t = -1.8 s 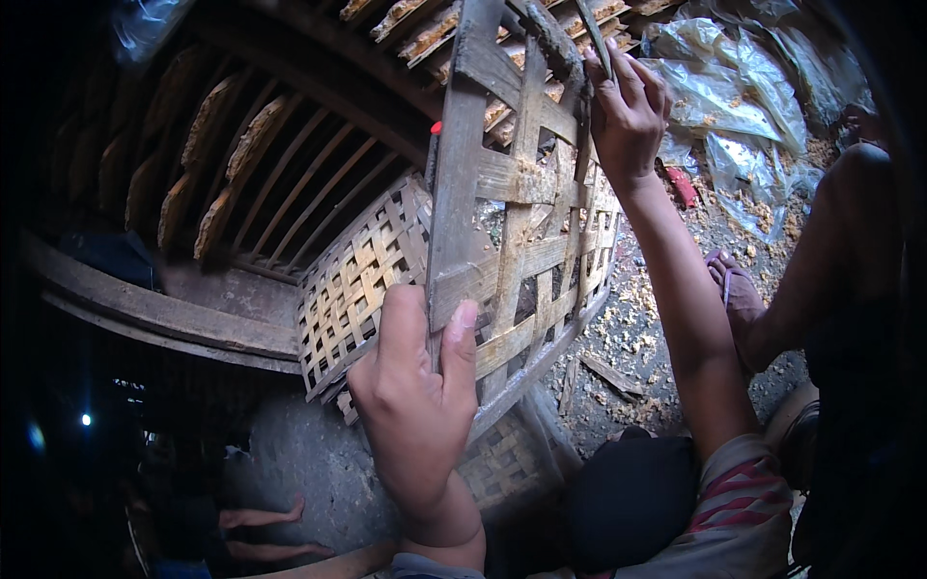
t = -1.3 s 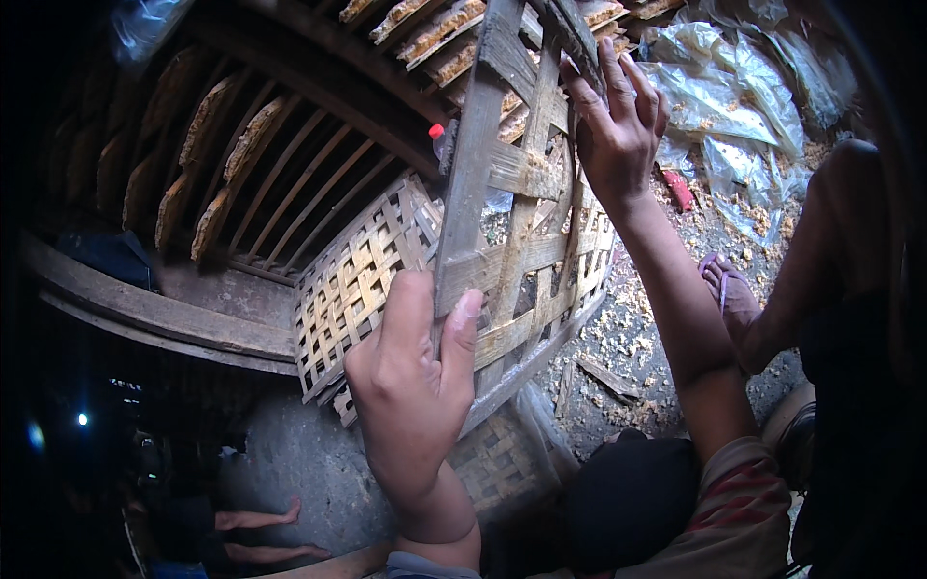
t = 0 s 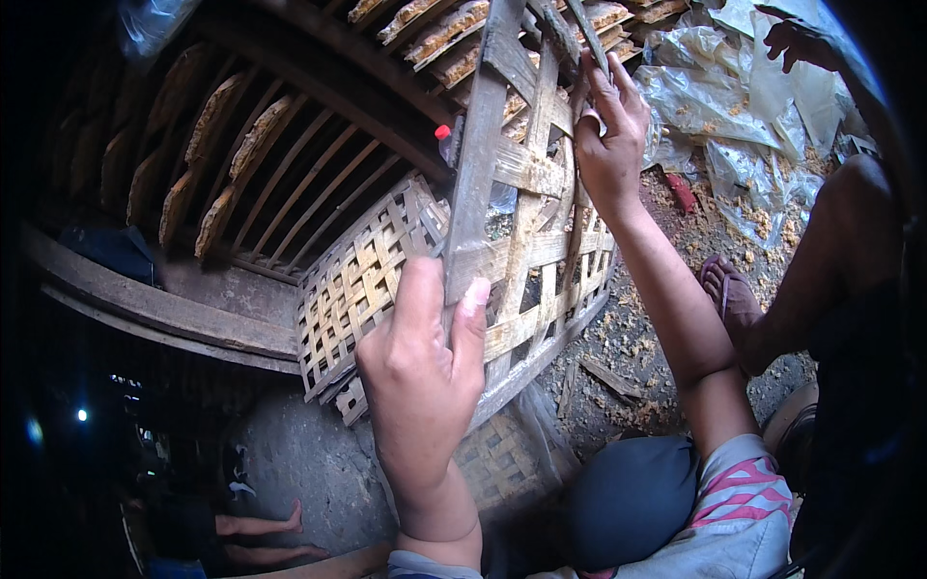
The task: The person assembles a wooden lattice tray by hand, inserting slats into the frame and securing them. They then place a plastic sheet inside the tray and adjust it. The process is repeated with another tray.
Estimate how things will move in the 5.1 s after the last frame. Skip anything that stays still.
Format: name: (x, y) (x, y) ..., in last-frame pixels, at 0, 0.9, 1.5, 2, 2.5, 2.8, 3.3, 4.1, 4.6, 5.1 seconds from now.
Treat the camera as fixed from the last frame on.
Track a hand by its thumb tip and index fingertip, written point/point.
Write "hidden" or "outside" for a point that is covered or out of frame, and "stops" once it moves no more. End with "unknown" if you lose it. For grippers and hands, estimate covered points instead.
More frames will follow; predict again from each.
woven bamboo lattice tray: (533, 207) (522, 219) (521, 219) (520, 223) (523, 220) (516, 211) (495, 220) (494, 221) (523, 143) (488, 295)
left hand: (473, 293)/(453, 277) (445, 302)/(428, 295) (441, 295)/(420, 294) (441, 306)/(420, 307) (435, 299)/(421, 296) (431, 291)/(414, 289) (421, 293)/(405, 288) (392, 281)/(378, 277) (343, 135)/(351, 117) (312, 238)/(362, 215)
right hand: (592, 119)/(579, 66) (599, 132)/(598, 112) (598, 137)/(595, 122) (595, 123)/(595, 117) (614, 169)/(619, 166) (625, 168)/(627, 162) (508, 125)/(515, 84) (522, 95)/(528, 61) (663, 110)/(672, 74) (532, 379)/(510, 351)

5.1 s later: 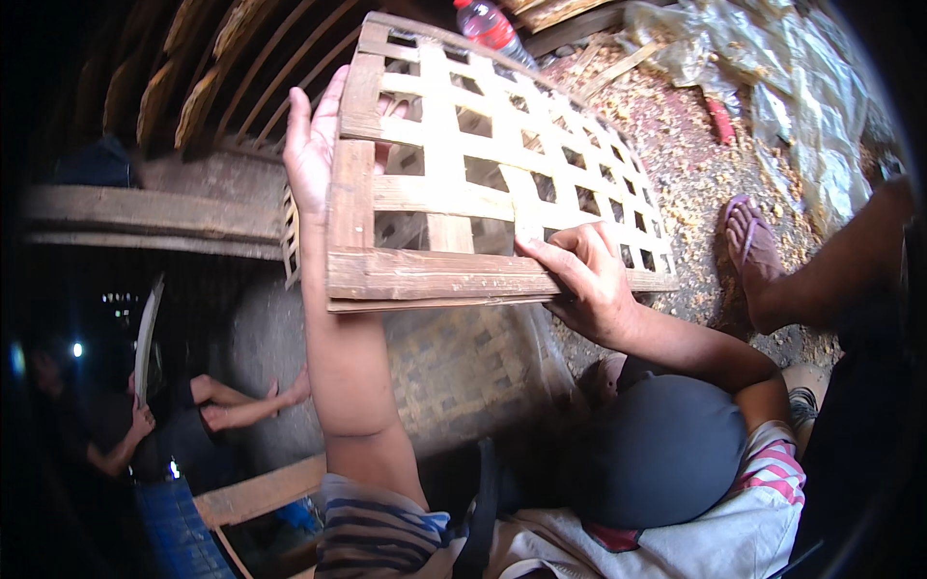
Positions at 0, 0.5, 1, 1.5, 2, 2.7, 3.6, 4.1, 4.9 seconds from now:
woven bamboo lattice tray: (504, 166) (487, 241) (471, 245) (567, 226) (612, 196) (648, 207) (649, 172) (647, 168) (564, 170)
left hand: (290, 90)/(357, 68) (338, 203)/(360, 142) (342, 241)/(356, 177) (396, 230)/(411, 81) (649, 30)/outside (760, 65)/(768, 1) (722, 17)/outside (697, 31)/outside (512, 264)/(596, 28)
right hand: (542, 277)/(523, 238) (552, 330)/(539, 297) (575, 318)/(566, 285) (661, 211)/(662, 179) (675, 165)/(668, 137) (731, 175)/(725, 139) (717, 281)/(727, 272) (660, 231)/(661, 205) (651, 295)/(654, 295)

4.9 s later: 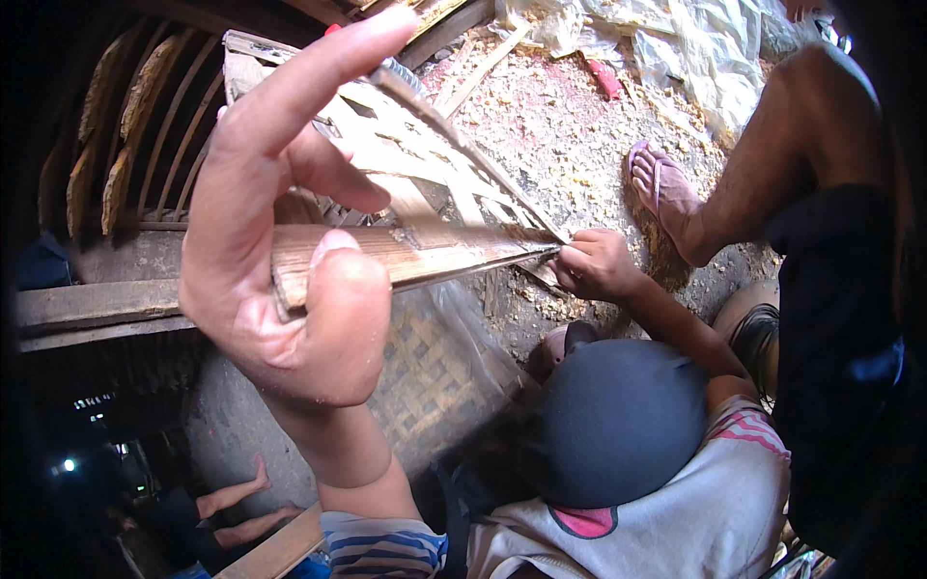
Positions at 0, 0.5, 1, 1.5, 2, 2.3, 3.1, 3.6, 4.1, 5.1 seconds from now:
woven bamboo lattice tray: (413, 166) (413, 175) (409, 172) (400, 191) (399, 191) (400, 192) (413, 185) (410, 181) (421, 187) (408, 189)
left hand: (320, 259)/(328, 33) (321, 297)/(264, 92) (306, 310)/(228, 126) (307, 337)/(193, 214) (303, 325)/(210, 172) (308, 327)/(216, 173) (304, 315)/(224, 140) (302, 328)/(241, 146) (313, 338)/(235, 149) (362, 347)/(223, 197)
right hand: (559, 262)/(562, 261) (533, 271)/(528, 262) (531, 276)/(525, 267) (541, 275)/(539, 264) (545, 288)/(540, 266) (552, 283)/(542, 258) (562, 273)/(560, 262) (550, 268)/(553, 256) (557, 274)/(564, 269) (577, 252)/(576, 233)

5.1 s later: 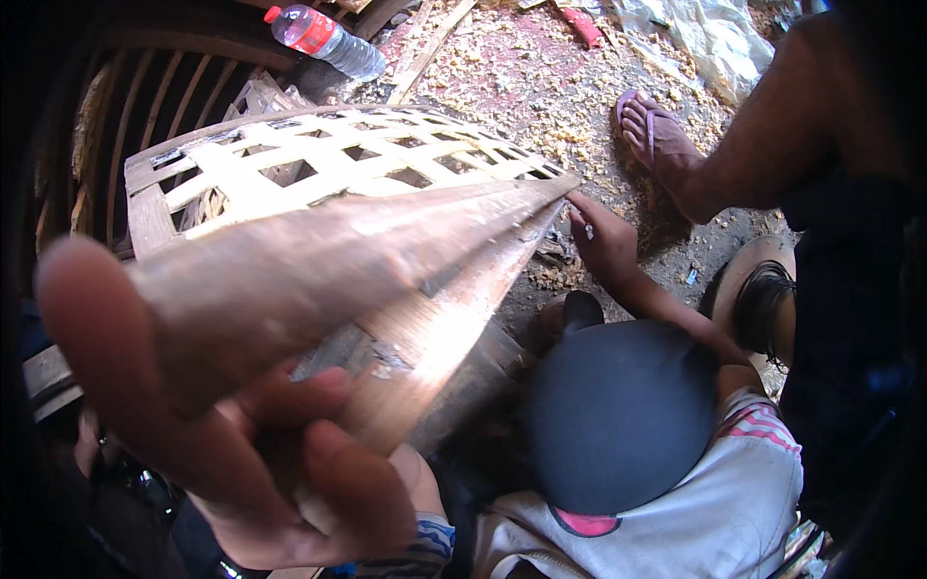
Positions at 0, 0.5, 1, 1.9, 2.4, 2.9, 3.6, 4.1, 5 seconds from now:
woven bamboo lattice tray: (369, 171) (361, 182) (372, 244) (345, 149) (383, 370) (424, 334) (428, 353) (429, 352) (406, 367)
left hand: (320, 431)/(105, 273) (306, 448)/(191, 338) (293, 460)/(293, 430) (172, 416)/(134, 392) (267, 448)/(265, 441) (311, 383)/(304, 383) (344, 403)/(342, 403) (347, 415)/(334, 415) (313, 432)/(311, 423)
right hand: (573, 216)/(570, 195) (566, 237)/(575, 204) (535, 249)/(527, 196) outside (304, 352)/(268, 341) (377, 289)/(344, 273) (442, 275)/(448, 247) (466, 135)/(470, 105) (688, 7)/(679, 1)

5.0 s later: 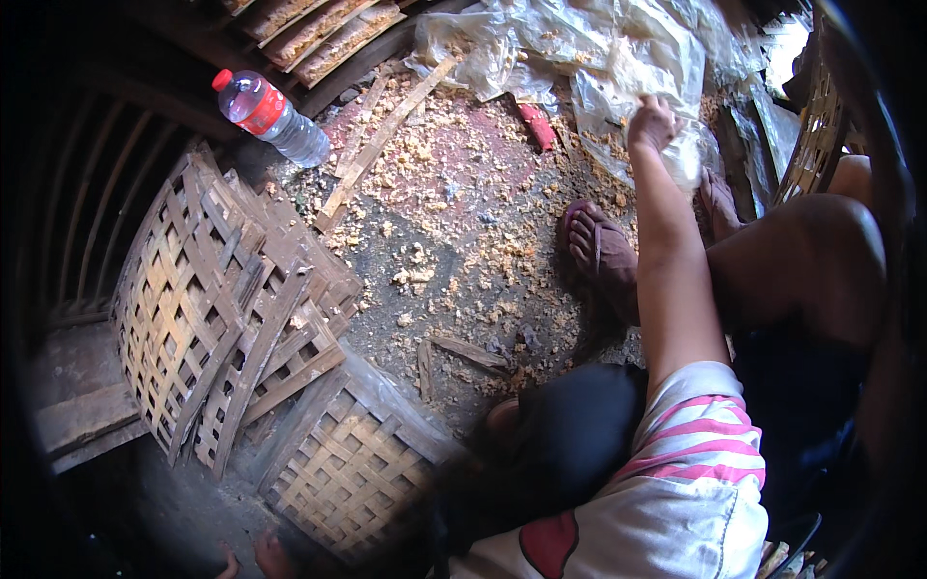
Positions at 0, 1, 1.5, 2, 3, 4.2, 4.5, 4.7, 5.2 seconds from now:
translucent plastic sheet: (652, 101) (387, 262) (352, 300) (319, 236) (351, 447) (357, 454) (365, 458) (365, 456) (380, 453)
left hand: (277, 532)/(272, 522) (252, 226)/(233, 197) (271, 133)/(193, 70) unknown
right hand: (646, 104)/(639, 98) (332, 212)/(227, 118) outside (453, 154)/(429, 95) (432, 526)/(405, 535) (431, 375)/(406, 361) (446, 381)/(427, 371) (445, 381)/(429, 370) (431, 378)/(411, 372)

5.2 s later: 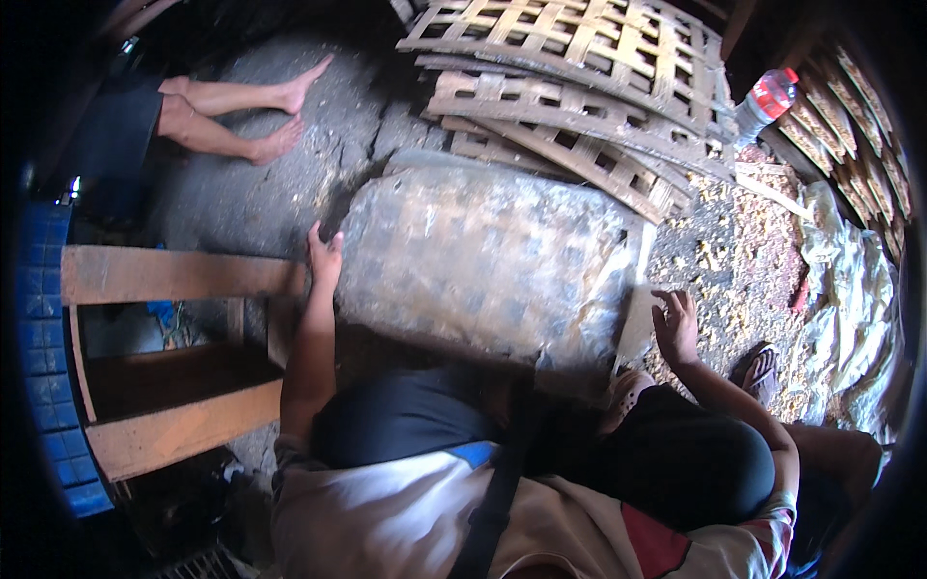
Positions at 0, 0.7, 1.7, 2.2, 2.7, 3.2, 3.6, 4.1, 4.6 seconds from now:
woven bamboo lattice tray: (579, 41) outside (738, 159) (748, 203) (755, 209) (751, 197) (762, 208) (764, 202) (743, 167)
left hand: (341, 235)/(322, 221) (392, 251)/(379, 224) (748, 135)/(732, 132) (789, 223)/(771, 205) (809, 248)/(791, 232) (815, 244)/(801, 223) (820, 258)/(812, 230) (824, 259)/(813, 246) (747, 265)/(735, 254)
right hand: (658, 307)/(658, 289) (695, 66)/(674, 28) (843, 215)/(847, 205) (715, 300)/(719, 288) (719, 290)/(717, 290) (723, 282)/(718, 279) (733, 282)/(733, 280) (735, 284)/(731, 283) (839, 232)/(854, 217)

